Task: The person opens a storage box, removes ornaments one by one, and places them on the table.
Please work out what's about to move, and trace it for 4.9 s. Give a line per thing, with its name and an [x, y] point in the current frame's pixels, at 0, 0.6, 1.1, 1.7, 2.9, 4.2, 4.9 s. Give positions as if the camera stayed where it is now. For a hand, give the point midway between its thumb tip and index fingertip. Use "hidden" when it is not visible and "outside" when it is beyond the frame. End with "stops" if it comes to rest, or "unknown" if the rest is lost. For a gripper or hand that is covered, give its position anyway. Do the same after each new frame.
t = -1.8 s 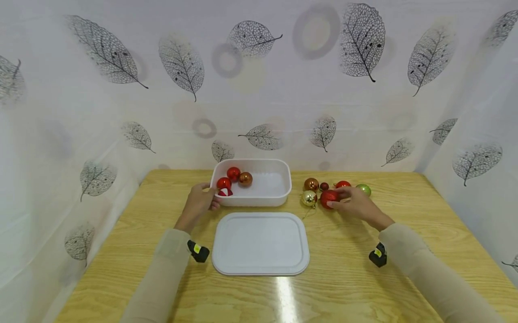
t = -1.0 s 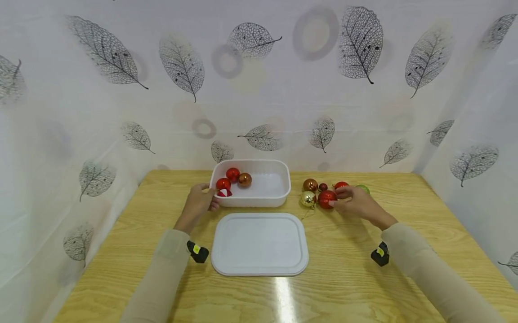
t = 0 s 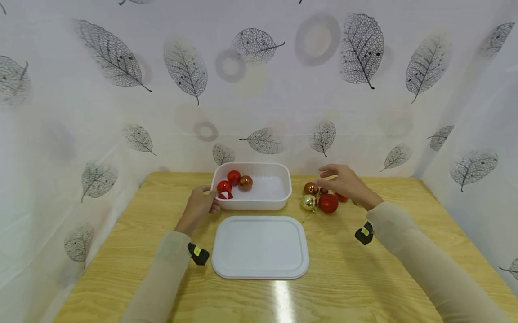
shiny copper ornament: [245, 182] [245, 182] [245, 182] [245, 182] [245, 181] [263, 165] [295, 161]
right hand: [316, 176] [283, 179] [261, 186] [253, 185] [244, 183] [260, 165] [293, 161]

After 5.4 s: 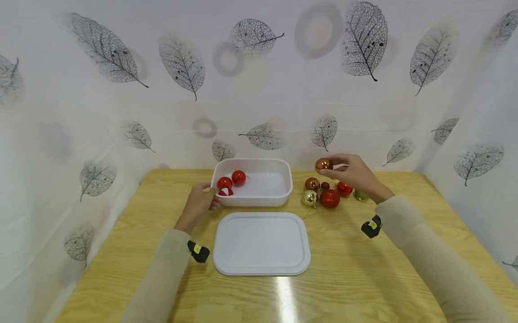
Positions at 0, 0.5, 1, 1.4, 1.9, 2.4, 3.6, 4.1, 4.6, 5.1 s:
shiny copper ornament: [324, 166] [348, 187] [352, 198] [349, 203] stops
right hand: [323, 165] [348, 184] [351, 199] [348, 204] [349, 204] [353, 203] [294, 172] [258, 181] [239, 187] [230, 190]

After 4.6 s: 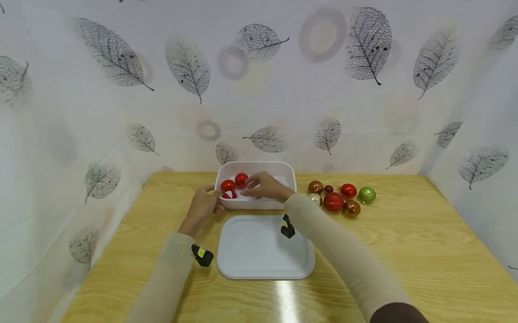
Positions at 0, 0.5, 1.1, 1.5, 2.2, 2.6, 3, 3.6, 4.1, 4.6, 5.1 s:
red and white striped ornament: [229, 195] [229, 195] [228, 194] [228, 194] [240, 190] [248, 184] [259, 180] [283, 178] [313, 178] [344, 184] [363, 195]
right hand: [243, 189] [234, 193] [229, 197] [228, 197] [238, 190] [248, 184] [258, 179] [283, 176] [313, 178] [344, 183] [364, 194]

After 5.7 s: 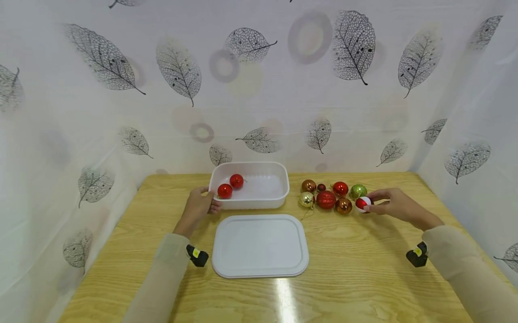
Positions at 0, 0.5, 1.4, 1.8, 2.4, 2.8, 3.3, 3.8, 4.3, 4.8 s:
right hand: [365, 203] [361, 209] [368, 199] [361, 188] [319, 178] [289, 182] [262, 186] [240, 192] [230, 192] [227, 190]

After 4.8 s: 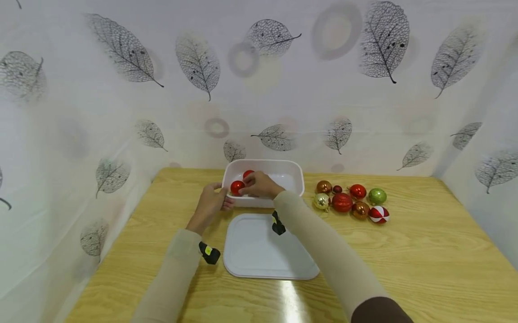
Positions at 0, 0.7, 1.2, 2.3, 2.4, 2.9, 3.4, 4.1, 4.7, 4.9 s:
shiny red ornament: [238, 188] [237, 189] [245, 184] [290, 167] [295, 167] [321, 176] [340, 194] [343, 221] [341, 226] [341, 227]
right hand: [241, 187] [236, 189] [244, 184] [288, 166] [293, 167] [320, 175] [338, 192] [342, 219] [339, 225] [339, 224]

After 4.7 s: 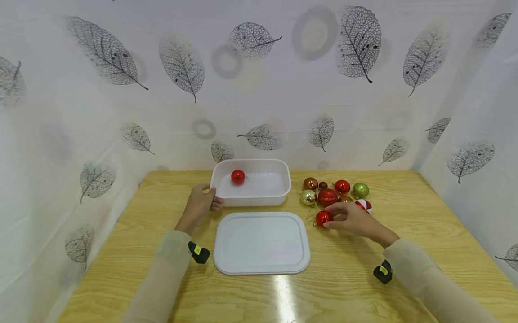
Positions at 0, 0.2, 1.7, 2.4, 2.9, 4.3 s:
right hand: [324, 220] [325, 218] [288, 186] [254, 181] [242, 182] [237, 177]

